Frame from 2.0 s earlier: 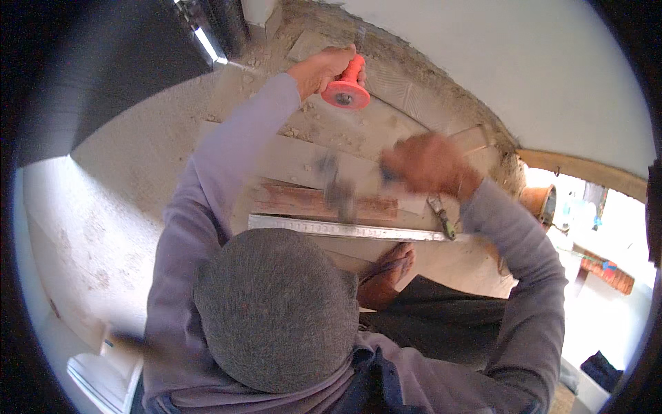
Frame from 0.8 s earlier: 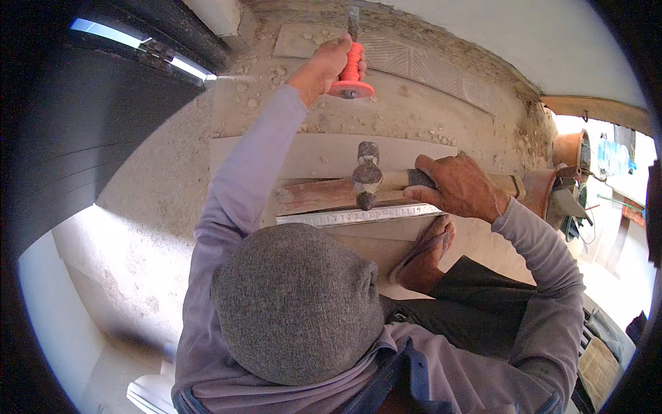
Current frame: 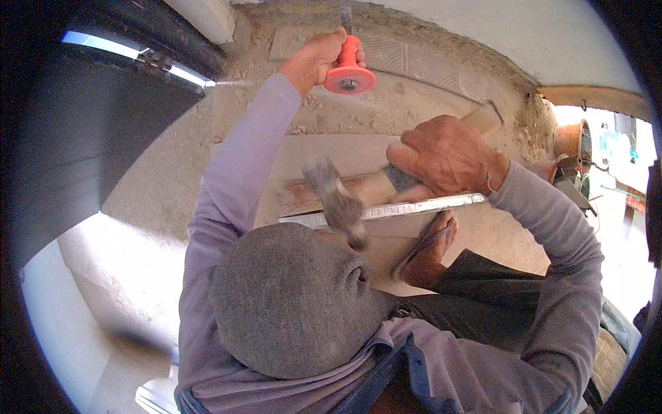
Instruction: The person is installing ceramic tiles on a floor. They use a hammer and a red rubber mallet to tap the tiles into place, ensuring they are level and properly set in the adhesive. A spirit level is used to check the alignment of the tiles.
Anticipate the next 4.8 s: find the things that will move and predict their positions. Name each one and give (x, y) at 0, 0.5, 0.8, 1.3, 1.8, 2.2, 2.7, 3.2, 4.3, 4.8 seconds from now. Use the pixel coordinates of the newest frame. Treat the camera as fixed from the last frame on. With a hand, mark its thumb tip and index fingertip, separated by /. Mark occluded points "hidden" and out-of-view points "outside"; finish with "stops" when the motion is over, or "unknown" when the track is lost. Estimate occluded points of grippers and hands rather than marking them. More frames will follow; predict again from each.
chisel with red hand guard: (349, 54) (347, 44) (347, 49) (338, 76) (351, 65) (353, 60) (359, 62) (356, 60) (356, 57) (360, 54)
ball-peen hammer with wooden handle: (395, 178) (412, 107) (411, 105) (463, 149) (439, 181) (434, 167) (424, 162) (428, 157) (414, 176) (414, 142)
left hand: (342, 28)/(356, 45) (336, 22)/(354, 35) (341, 26)/(357, 42) (355, 57)/(350, 74) (352, 45)/(357, 61) (355, 39)/(362, 54) (363, 41)/(366, 56) (359, 41)/(364, 53) (361, 37)/(367, 51) (364, 31)/(369, 49)
right hand: (402, 184)/(406, 143) (411, 125)/(426, 100) (402, 128)/(416, 107) (464, 169)/(465, 144) (438, 203)/(439, 176) (432, 186)/(433, 160) (421, 185)/(426, 152) (428, 178)/(433, 150) (418, 183)/(419, 157) (413, 147)/(422, 131)

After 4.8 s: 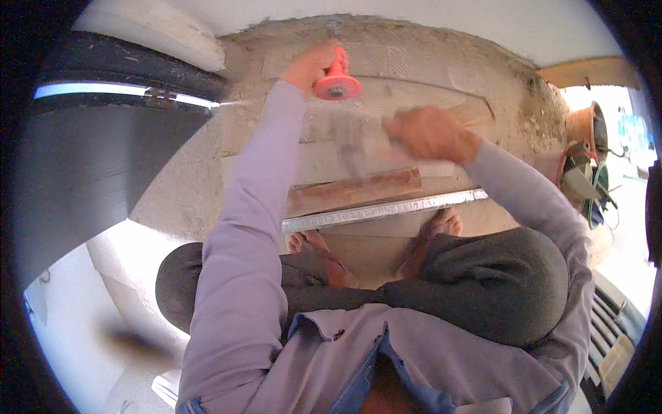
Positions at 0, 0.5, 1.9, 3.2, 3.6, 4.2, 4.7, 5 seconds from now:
chisel with red hand guard: (336, 64) (331, 64) (338, 73) (351, 79) (352, 72) (358, 70) (362, 70) (355, 73)
ball-peen hammer with wooden handle: (393, 143) (412, 123) (398, 182) (445, 148) (438, 152) (421, 179) (427, 124) (435, 113)
left hand: (336, 42)/(344, 58) (331, 45)/(338, 53) (338, 48)/(343, 58) (353, 58)/(356, 70) (356, 51)/(360, 63) (359, 49)/(366, 58) (361, 49)/(367, 60) (354, 53)/(359, 64)
right hand: (391, 147)/(401, 131) (404, 133)/(419, 130) (396, 197)/(398, 170) (437, 153)/(449, 143) (430, 169)/(439, 146) (421, 185)/(421, 164) (417, 136)/(426, 116) (429, 121)/(442, 112)

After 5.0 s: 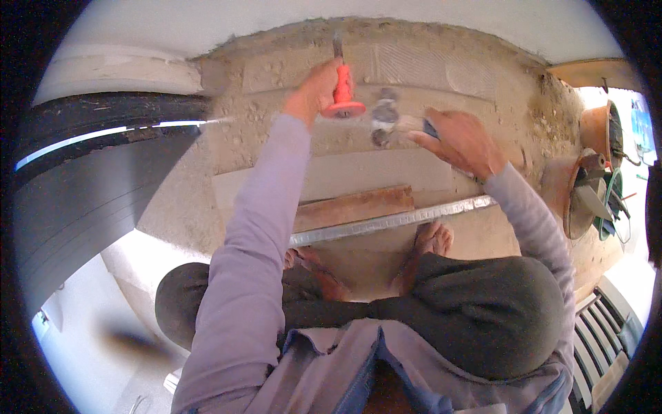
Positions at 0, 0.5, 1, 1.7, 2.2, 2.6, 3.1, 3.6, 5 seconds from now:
chisel with red hand guard: (341, 81) (362, 83) (362, 82) (368, 79) (372, 73) (374, 74) (384, 82) (383, 80) (383, 75)
ball-peen hammer with wooden handle: (427, 127) (454, 176) (454, 179) (422, 192) (431, 159) (440, 138) (454, 186) (451, 182) (443, 147)
left hand: (339, 58)/(345, 71) (361, 56)/(367, 72) (360, 54)/(368, 68) (365, 51)/(375, 67) (365, 46)/(376, 61) (365, 51)/(379, 63) (384, 54)/(390, 71) stops
right hand: (420, 138)/(436, 126) (439, 186)/(454, 170) (437, 197)/(457, 171) (417, 199)/(425, 181) (424, 177)/(438, 148) (422, 153)/(446, 136) (435, 199)/(456, 180) (435, 199)/(458, 178) (429, 167)/(451, 153)

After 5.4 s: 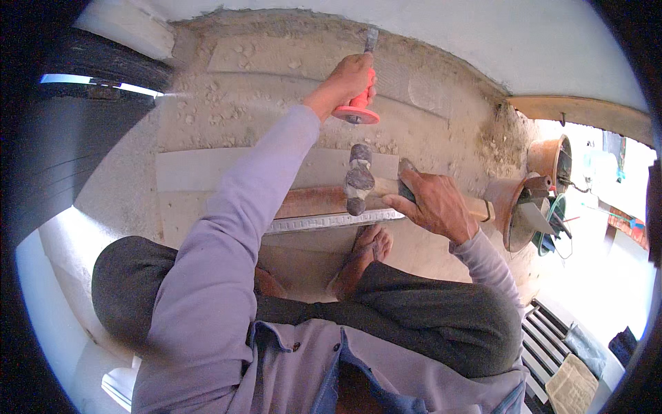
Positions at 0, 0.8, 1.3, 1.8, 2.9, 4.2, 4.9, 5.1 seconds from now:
chisel with red hand guard: (363, 85) (364, 83) (365, 82) (367, 78) (309, 174) (316, 163) stops
ball-peen hammer with wooden handle: (405, 191) (407, 192) (398, 207) (415, 155) (399, 212) stops
long narrow tile strip with ribbed back: (329, 62) (329, 62) (329, 62) (329, 62) (329, 62) (331, 94) (316, 58) (321, 58)
left hand: (370, 58)/(372, 72) (374, 52)/(374, 70) (374, 52)/(376, 70) (371, 53)/(374, 69) (332, 176)/(321, 166) (193, 86)/(191, 89) (199, 60)/(194, 58) (194, 63)/(193, 60)
right hand: (389, 202)/(410, 186) (392, 208)/(412, 185) (394, 196)/(411, 171) (397, 176)/(414, 158) (390, 220)/(402, 200) (467, 128)/(458, 126) (436, 85)/(435, 80) (434, 86)/(434, 86)

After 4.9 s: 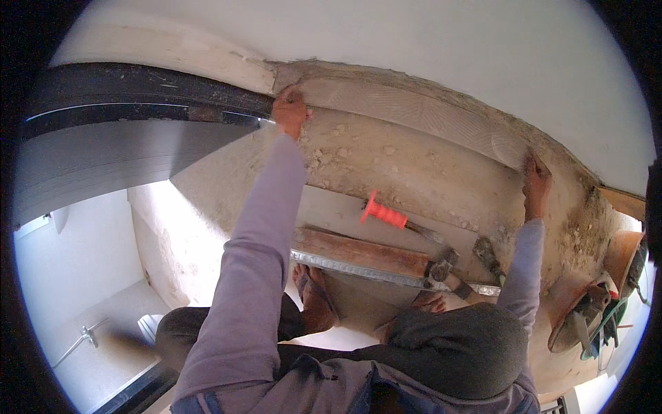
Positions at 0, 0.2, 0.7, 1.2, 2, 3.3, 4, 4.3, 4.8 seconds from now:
long narrow tile strip with ribbed back: (419, 111) (424, 113) (424, 143) (434, 117) (566, 317) (427, 132) (445, 125) (437, 125) (437, 216)
left hand: (305, 94)/(301, 89) (299, 96)/(300, 92) (294, 113)/(295, 110) (306, 105)/(297, 99) (494, 203)/(486, 198) (321, 115)/(309, 113) (312, 105)/(304, 101) (308, 96)/(303, 93) (299, 158)/(293, 151)
right hand: (533, 159)/(534, 151) (530, 160)/(532, 158) (546, 210)/(541, 203) (550, 179)/(549, 167) unknown

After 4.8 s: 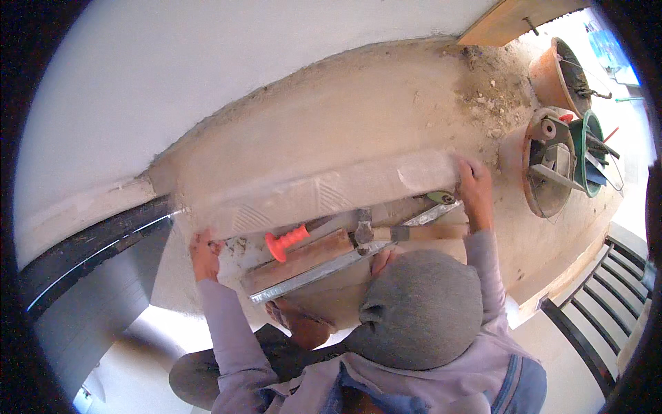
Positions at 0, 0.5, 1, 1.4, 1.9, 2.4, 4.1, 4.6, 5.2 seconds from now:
long narrow tile strip with ribbed back: (331, 193) (281, 123) (334, 195) (286, 115) (330, 198) (286, 108) (291, 88) (290, 94) (275, 84)
left hand: (207, 227)/(202, 224) (183, 181)/(181, 180) (212, 214)/(208, 213) (182, 180)/(178, 177) (209, 216)/(206, 214) (181, 162)/(182, 164) (263, 107)/(255, 97) (221, 115)/(218, 110) (217, 113)/(217, 110)
right hand: (458, 160)/(452, 158) (387, 78)/(385, 74) (454, 170)/(450, 169) (409, 79)/(405, 75) (452, 164)/(446, 163) (405, 65)/(402, 65) (367, 95)/(372, 97) (359, 249)/(345, 244) (416, 237)/(407, 219)

